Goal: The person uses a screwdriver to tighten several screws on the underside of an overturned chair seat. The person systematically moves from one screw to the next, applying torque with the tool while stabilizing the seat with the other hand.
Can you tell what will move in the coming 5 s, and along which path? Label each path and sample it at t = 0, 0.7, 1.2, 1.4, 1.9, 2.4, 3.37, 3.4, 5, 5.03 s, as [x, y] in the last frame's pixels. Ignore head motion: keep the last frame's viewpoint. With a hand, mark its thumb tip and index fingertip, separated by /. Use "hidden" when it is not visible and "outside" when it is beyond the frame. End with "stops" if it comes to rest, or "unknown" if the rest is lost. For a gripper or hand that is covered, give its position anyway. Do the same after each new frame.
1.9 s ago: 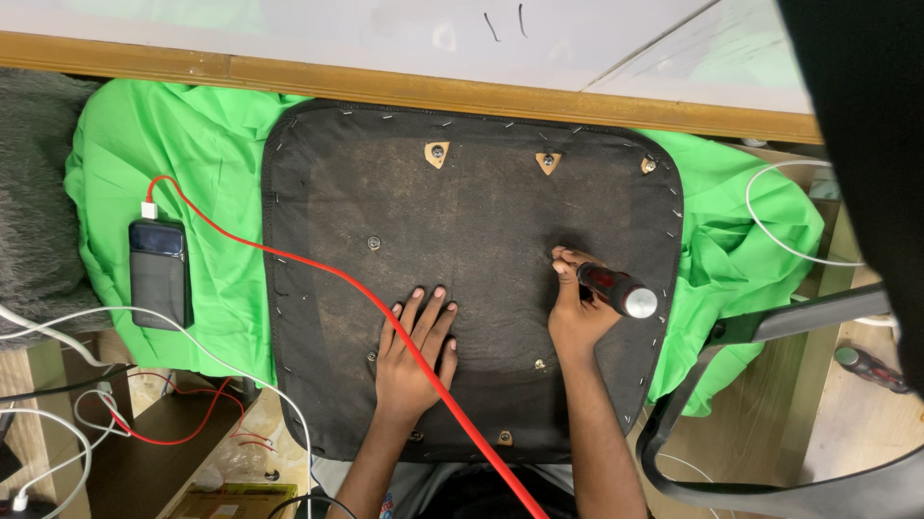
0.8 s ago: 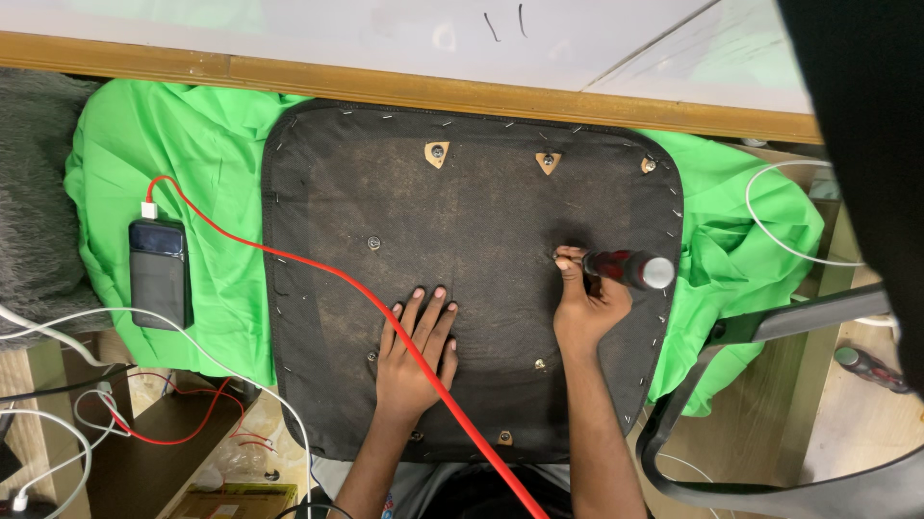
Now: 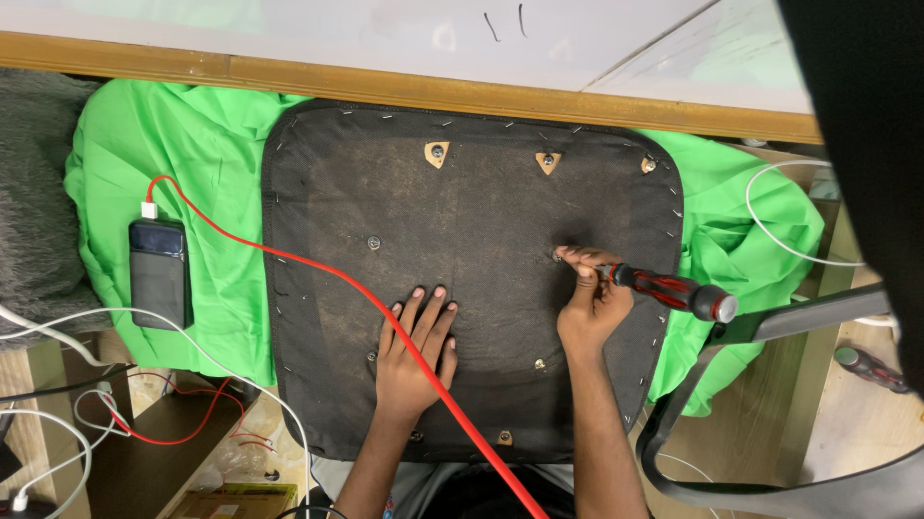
red and black screwdriver: [653, 285] [621, 282] [632, 273] [647, 259] [613, 263] [642, 274] [615, 275] [612, 275] [654, 253] [653, 252]
right hand: [585, 260]/[582, 257] [565, 256]/[571, 257] [572, 259]/[579, 256] [575, 258]/[584, 249] [562, 259]/[568, 256] [572, 261]/[579, 249] [563, 260]/[575, 255] [560, 260]/[575, 256] [575, 256]/[583, 245] [576, 256]/[583, 244]

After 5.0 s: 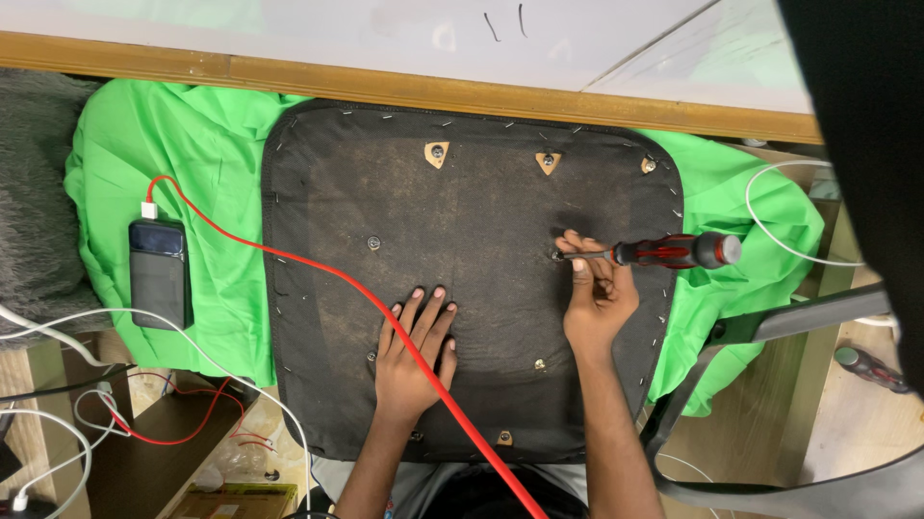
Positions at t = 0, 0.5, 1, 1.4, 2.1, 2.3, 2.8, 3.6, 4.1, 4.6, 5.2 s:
red and black screwdriver: [654, 252] [621, 252] [638, 268] [643, 273] [624, 283] [580, 289] [558, 279] [622, 281] [640, 279] [650, 269] [639, 273]
right hand: [576, 256]/[584, 245] [562, 252]/[577, 248] [571, 256]/[584, 254] [580, 259]/[578, 251] [568, 263]/[578, 259] [557, 267]/[569, 260] [560, 261]/[563, 256] [565, 255]/[568, 255] [575, 256]/[583, 253] [575, 258]/[592, 244] [571, 258]/[575, 248]

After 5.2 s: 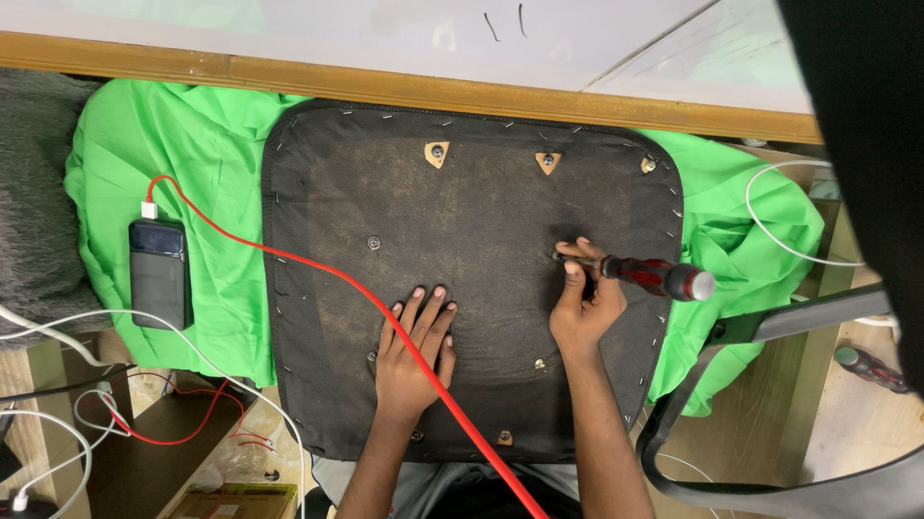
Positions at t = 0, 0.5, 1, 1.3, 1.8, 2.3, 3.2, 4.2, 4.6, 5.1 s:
red and black screwdriver: [640, 272] [601, 292] [606, 274] [621, 278] [636, 286] [664, 294] [652, 293] [629, 269] [632, 269] [638, 266]

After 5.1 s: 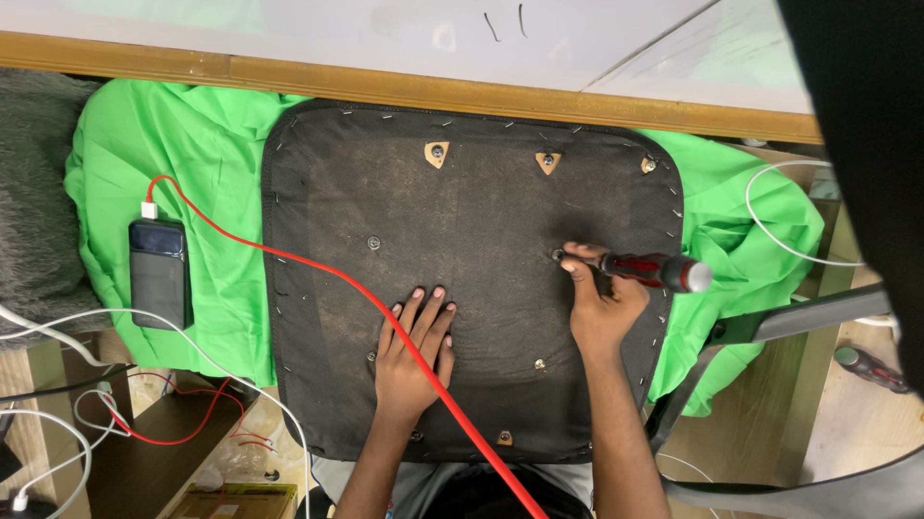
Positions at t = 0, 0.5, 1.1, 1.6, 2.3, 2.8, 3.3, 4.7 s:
red and black screwdriver: [638, 267] [639, 262] [655, 280] [643, 287] [643, 285] [649, 279] [649, 279] [635, 261]

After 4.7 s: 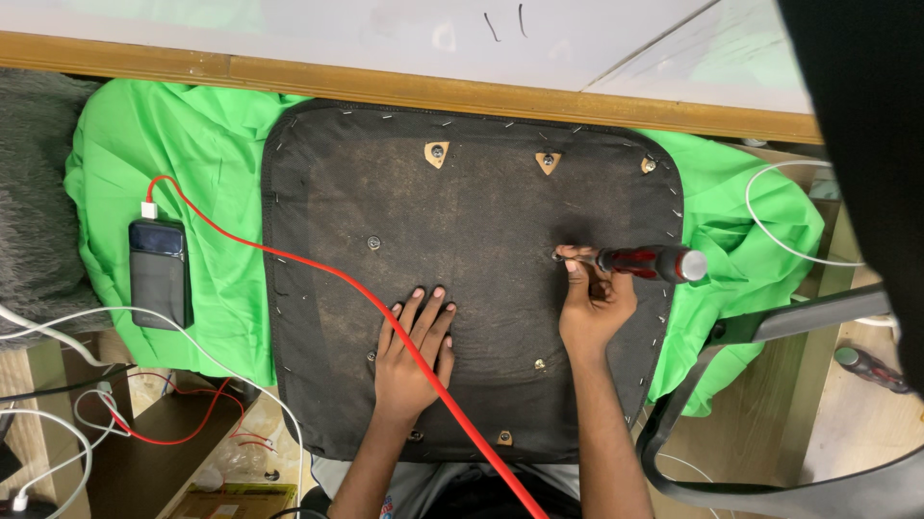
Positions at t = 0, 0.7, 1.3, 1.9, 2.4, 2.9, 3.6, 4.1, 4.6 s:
red and black screwdriver: [635, 261] [635, 271] [662, 316] [630, 400] [601, 420] [594, 415] [593, 419] [560, 420] [530, 428]
right hand: [571, 256]/[584, 253] [571, 257]/[580, 254] [579, 315]/[590, 311] [560, 371]/[568, 373] [541, 372]/[554, 373] [541, 376]/[551, 377] [551, 372]/[550, 372] [537, 373]/[549, 371] [537, 377]/[541, 374]

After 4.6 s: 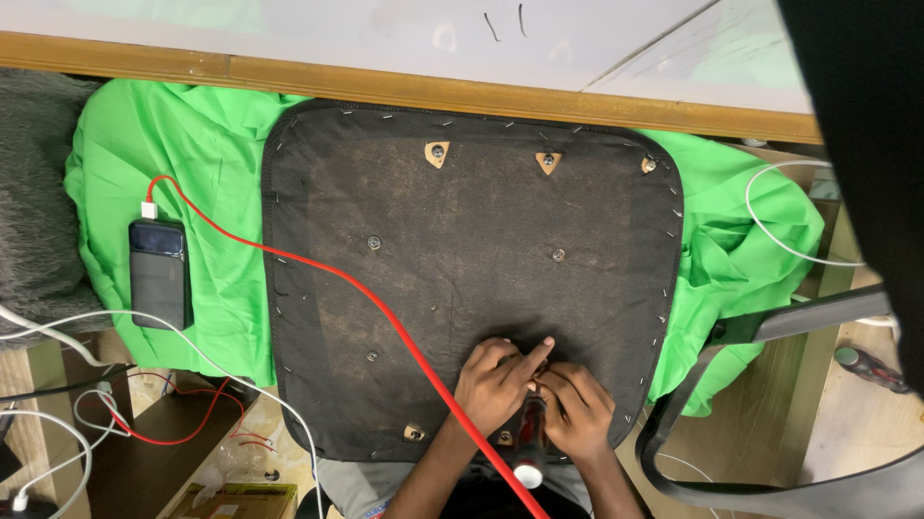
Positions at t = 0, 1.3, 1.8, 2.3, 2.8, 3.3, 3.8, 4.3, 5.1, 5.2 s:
red and black screwdriver: [531, 428] [585, 416] [590, 414] [587, 415] [599, 411] [583, 411] [587, 416] [581, 409] [588, 414] [589, 413]
left hand: [539, 367]/[548, 341] [547, 367]/[552, 347] [548, 371]/[552, 348] [546, 367]/[553, 349] [545, 368]/[556, 352] [544, 368]/[553, 355] stops
right hand: [538, 377]/[543, 374] [579, 437]/[603, 430] [605, 436]/[613, 425] [592, 444]/[592, 431] [592, 426]/[638, 411] [597, 432]/[599, 431] [593, 432]/[619, 424] [597, 422]/[587, 419] [580, 416]/[627, 415] [584, 414]/[632, 415]

